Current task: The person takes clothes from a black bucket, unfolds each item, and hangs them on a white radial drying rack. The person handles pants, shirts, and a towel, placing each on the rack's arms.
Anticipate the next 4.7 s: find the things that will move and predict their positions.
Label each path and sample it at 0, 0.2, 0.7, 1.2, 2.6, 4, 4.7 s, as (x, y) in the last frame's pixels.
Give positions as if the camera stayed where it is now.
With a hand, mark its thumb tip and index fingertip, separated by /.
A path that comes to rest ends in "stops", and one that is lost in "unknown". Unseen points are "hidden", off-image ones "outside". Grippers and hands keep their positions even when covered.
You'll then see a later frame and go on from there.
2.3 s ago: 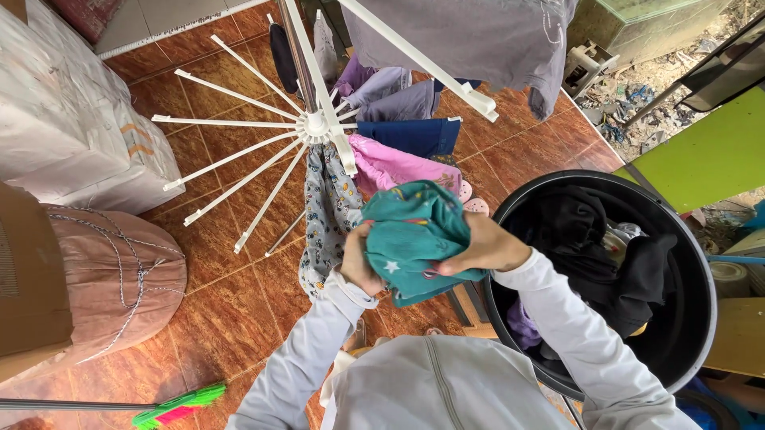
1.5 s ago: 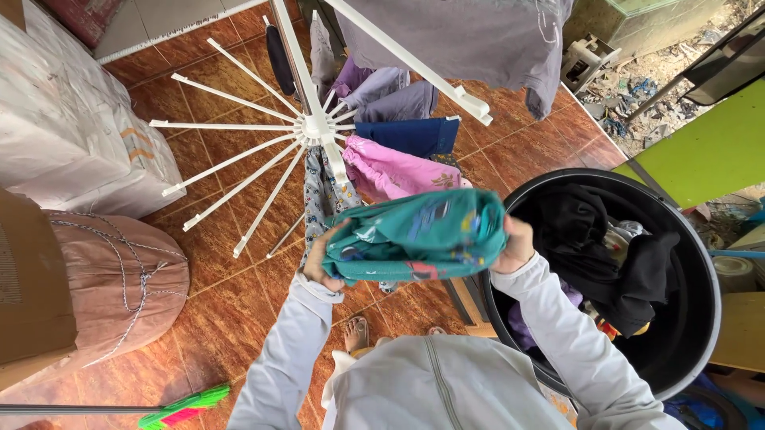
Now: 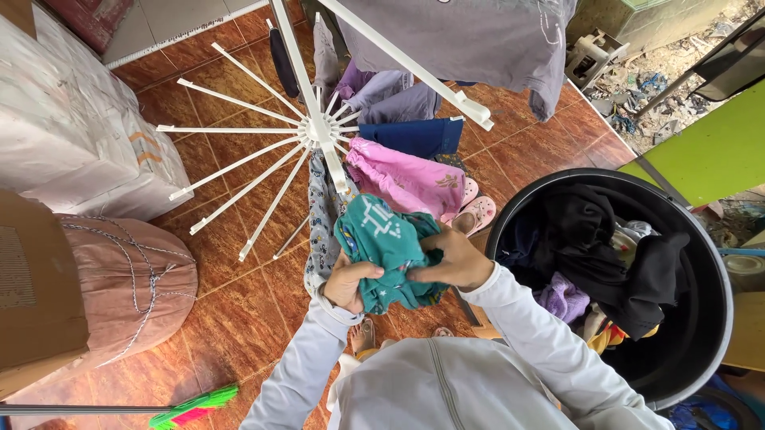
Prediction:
teal space-print shirt: (387, 253) (384, 258) (401, 234) (405, 252) (396, 265) (412, 273) (381, 255)
left hand: (382, 270)/(377, 229) (358, 244)/(373, 224) (397, 255)/(378, 258) (397, 263)/(404, 247) (361, 253)/(385, 240) (347, 241)/(383, 249) (270, 250)/(277, 249)
right hand: (405, 279)/(410, 265) (415, 278)/(402, 265) (420, 230)/(427, 249) (428, 218)/(429, 228) (433, 238)/(429, 247) (485, 229)/(445, 236) (475, 223)/(474, 228)

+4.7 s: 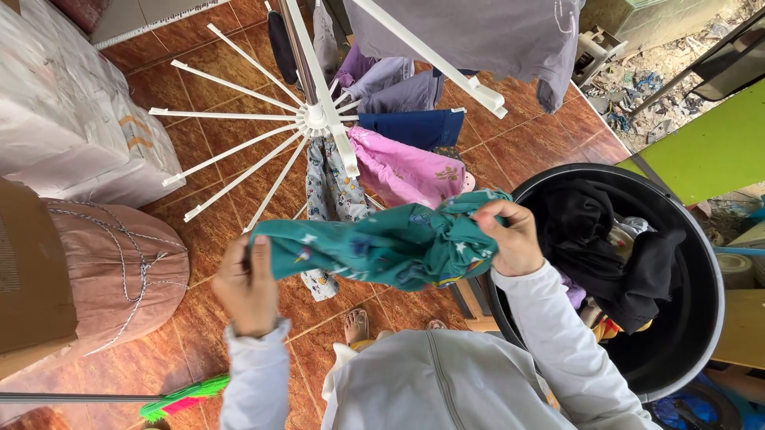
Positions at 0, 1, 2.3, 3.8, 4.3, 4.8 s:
teal space-print shirt: (382, 245) (421, 271) (447, 239) (432, 242) (438, 276) (495, 235)
left hand: (269, 238)/(277, 237) (417, 227)/(420, 226) (417, 248)/(407, 263) (341, 223)/(348, 210) (449, 230)/(461, 216) (401, 244)/(413, 242)
right hand: (478, 215)/(477, 220) (434, 262)/(436, 226) (459, 254)/(474, 194) (526, 235)/(541, 217) (437, 254)/(466, 209) (570, 160)/(583, 161)

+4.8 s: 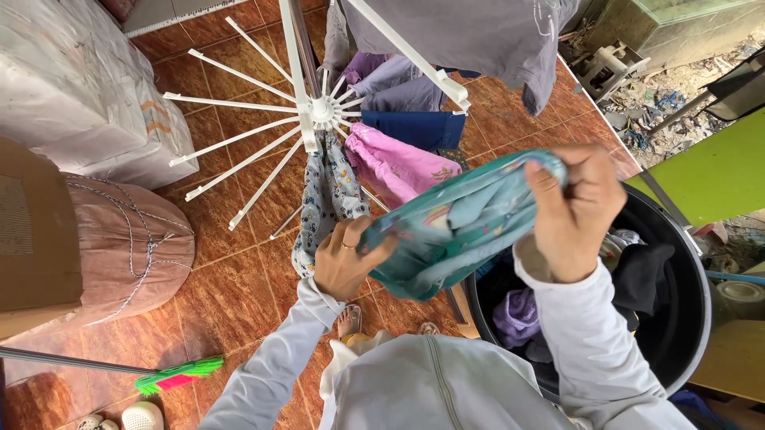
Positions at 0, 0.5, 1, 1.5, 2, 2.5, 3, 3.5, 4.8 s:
teal space-print shirt: (460, 225) (438, 197) (373, 235) (341, 278) (355, 330) (410, 261) (420, 201) (424, 219) (368, 33)
left hand: (375, 230)/(385, 228) (285, 214)/(268, 185) (217, 247)/(186, 239) (289, 287)/(305, 259) (360, 305)/(402, 292) (274, 265)/(306, 229) (198, 251)/(175, 236) (148, 295)/(186, 307) outside
right hand: (531, 154)/(543, 156) (620, 159)/(610, 154) (545, 238)/(559, 192) (383, 278)/(401, 270) (393, 343)/(361, 242) (556, 217)/(564, 189) (612, 125)/(619, 130) (682, 98)/(651, 120) outside

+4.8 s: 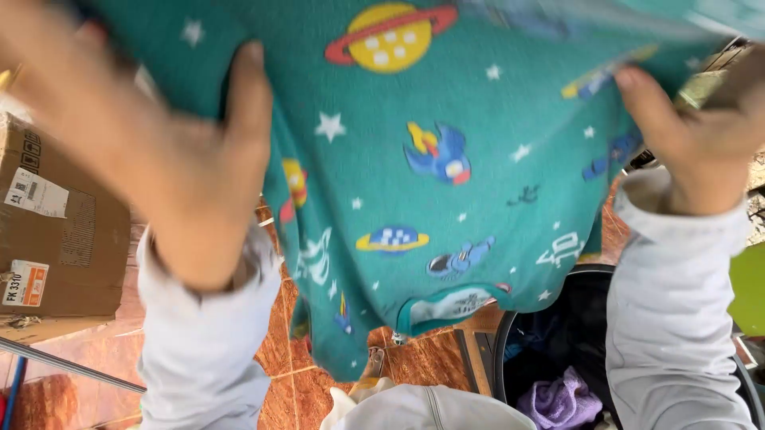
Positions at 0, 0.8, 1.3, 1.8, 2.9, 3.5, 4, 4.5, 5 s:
teal space-print shirt: (436, 161) (413, 163) (403, 158) (422, 194) (413, 162) (422, 167) (409, 166) (390, 181) (390, 181)
left hand: (248, 43)/outside (359, 80)/(363, 61) (343, 58)/(351, 66) (358, 70)/(372, 64) (358, 80)/(358, 74) (380, 66)/(369, 66) (263, 193)/(264, 194) (295, 182)/(295, 183) (368, 149)/(368, 122)
right hand: (623, 73)/(705, 53) (406, 80)/(398, 59) (400, 64)/(391, 57) (431, 116)/(429, 102) (434, 90)/(415, 81) (398, 86)/(401, 78) (423, 102)/(412, 106) (437, 119)/(431, 111) outside

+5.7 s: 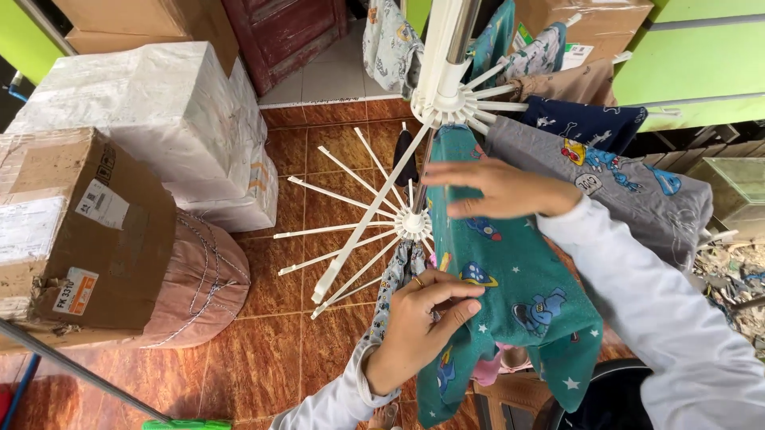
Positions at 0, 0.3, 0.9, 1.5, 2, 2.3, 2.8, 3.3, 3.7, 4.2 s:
teal space-print shirt: (508, 269) (521, 260) (587, 216) (606, 227) stops
white radial drying rack: (442, 107) (462, 110) (461, 119) (447, 114) (438, 111) (440, 109) (415, 218) stops
left hand: (478, 302)/(482, 285) (525, 314)/(529, 299) (571, 321)/(582, 310) (459, 205)/(462, 194) (447, 215)/(452, 202) (491, 266)/(496, 248) (529, 345)/(531, 334) outside/(572, 416) outside/(563, 406) outside/(569, 411)
right hand: (450, 210)/(420, 180) (539, 317)/(504, 277) (655, 256)/(638, 248) (501, 122)/(498, 99) (442, 113)/(439, 103) (442, 171)/(428, 155) (566, 286)/(554, 261) outside outside/(554, 428) (574, 425)/(578, 413)

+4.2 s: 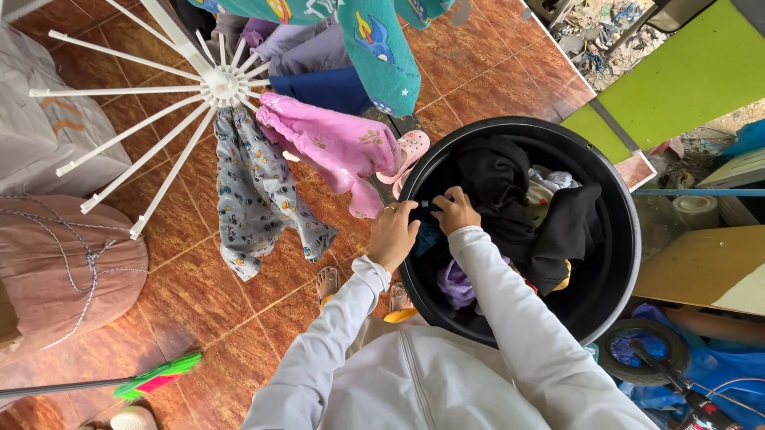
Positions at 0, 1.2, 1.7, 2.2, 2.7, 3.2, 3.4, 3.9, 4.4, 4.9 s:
navy blue garment: (430, 211) outside outside outside outside outside hidden hidden outside (205, 262)
left hand: (418, 222)/(415, 204) (9, 167)/(21, 156) outside outside outside outside outside/(21, 294) (164, 293)/(168, 268) (231, 265)/(178, 197) (302, 263)/(311, 249)
right hand: (436, 214)/(435, 202) outside (296, 47)/(272, 84) (304, 112)/(306, 91) (350, 85)/(362, 60) (312, 221)/(286, 175) (311, 270)/(282, 213) (235, 335)/(200, 284) (268, 222)/(247, 234) (395, 118)/(329, 84)

